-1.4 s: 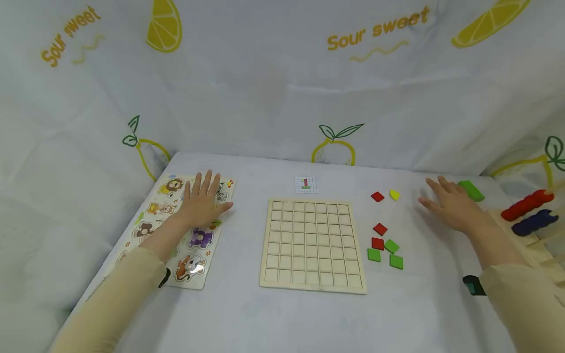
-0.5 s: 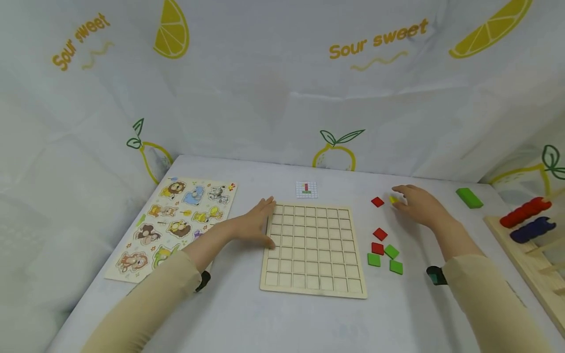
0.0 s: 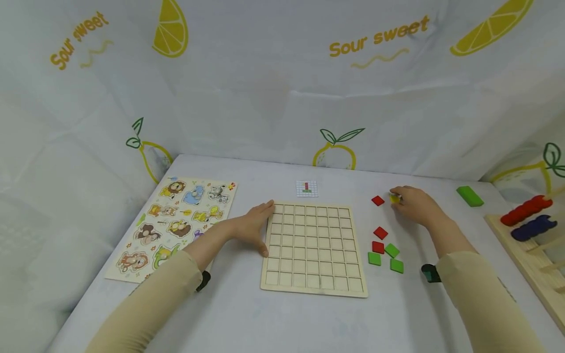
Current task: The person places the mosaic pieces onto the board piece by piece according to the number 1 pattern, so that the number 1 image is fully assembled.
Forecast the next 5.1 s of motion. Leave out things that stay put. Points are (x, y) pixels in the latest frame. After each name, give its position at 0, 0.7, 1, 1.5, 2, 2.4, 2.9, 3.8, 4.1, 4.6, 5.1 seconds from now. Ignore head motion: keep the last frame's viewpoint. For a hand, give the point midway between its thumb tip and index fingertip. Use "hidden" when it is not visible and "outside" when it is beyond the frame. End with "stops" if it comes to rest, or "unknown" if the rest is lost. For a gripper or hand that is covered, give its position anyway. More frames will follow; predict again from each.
yellow mosaic tile: (395, 199) (395, 200) (394, 200) (394, 199) (394, 195) (382, 194) (365, 194) (337, 189) (327, 191) (313, 196) (305, 200)
right hand: (400, 201) (399, 202) (400, 203) (400, 201) (398, 196) (386, 192) (370, 195) (341, 189) (332, 192) (321, 196) (311, 200)

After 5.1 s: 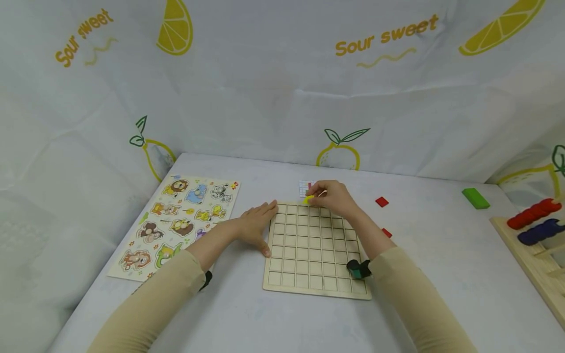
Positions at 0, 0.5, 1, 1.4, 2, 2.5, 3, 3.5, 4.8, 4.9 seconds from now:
yellow mosaic tile: (308, 200) (303, 210) (302, 215) (302, 218) stops
right hand: (315, 200) (311, 209) (310, 214) (309, 217) (309, 220) (310, 220) (310, 218) (330, 200) (391, 197) (392, 198)

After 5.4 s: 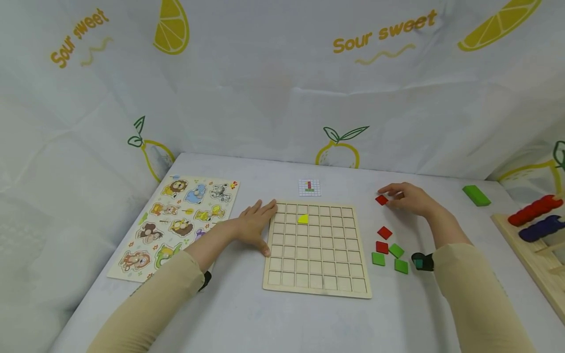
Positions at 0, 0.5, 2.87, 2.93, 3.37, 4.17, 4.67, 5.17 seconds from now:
red square mosaic tile: (382, 199) (381, 198) (363, 194) (361, 194) (348, 195) (325, 205) (316, 210) (314, 215)
right hand: (390, 199) (391, 200) (371, 192) (369, 192) (356, 193) (332, 203) (323, 208) (320, 214)

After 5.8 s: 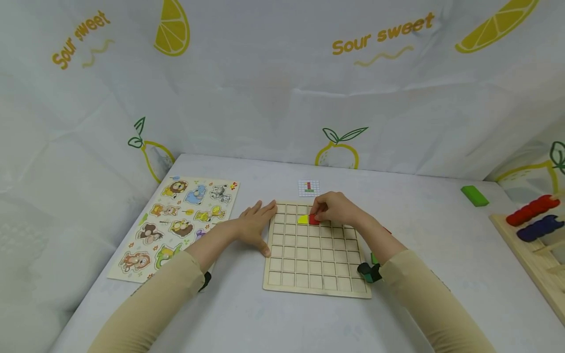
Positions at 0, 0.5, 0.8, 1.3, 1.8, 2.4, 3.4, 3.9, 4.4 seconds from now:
right hand: (321, 218) (320, 219) (320, 219) (319, 220) (324, 212) (350, 205) (389, 225) (392, 233) (391, 235)

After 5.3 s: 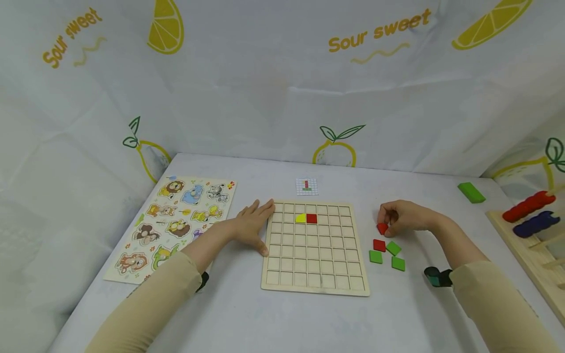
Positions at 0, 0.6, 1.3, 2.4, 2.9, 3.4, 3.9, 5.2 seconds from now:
red square mosaic tile: (382, 227) (380, 223) (365, 215) (330, 213) (318, 217) (312, 223) (313, 227) (312, 229)
right hand: (392, 232) (387, 226) (371, 214) (336, 213) (324, 214) (319, 220) (321, 226) (320, 227)

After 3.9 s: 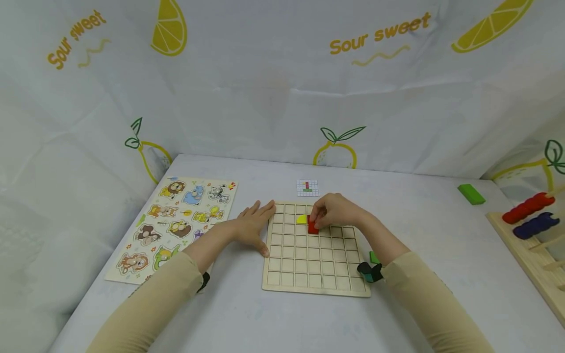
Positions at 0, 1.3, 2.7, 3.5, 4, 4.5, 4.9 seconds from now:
right hand: (321, 226) (321, 228) (348, 215) (372, 231) (383, 243) stops

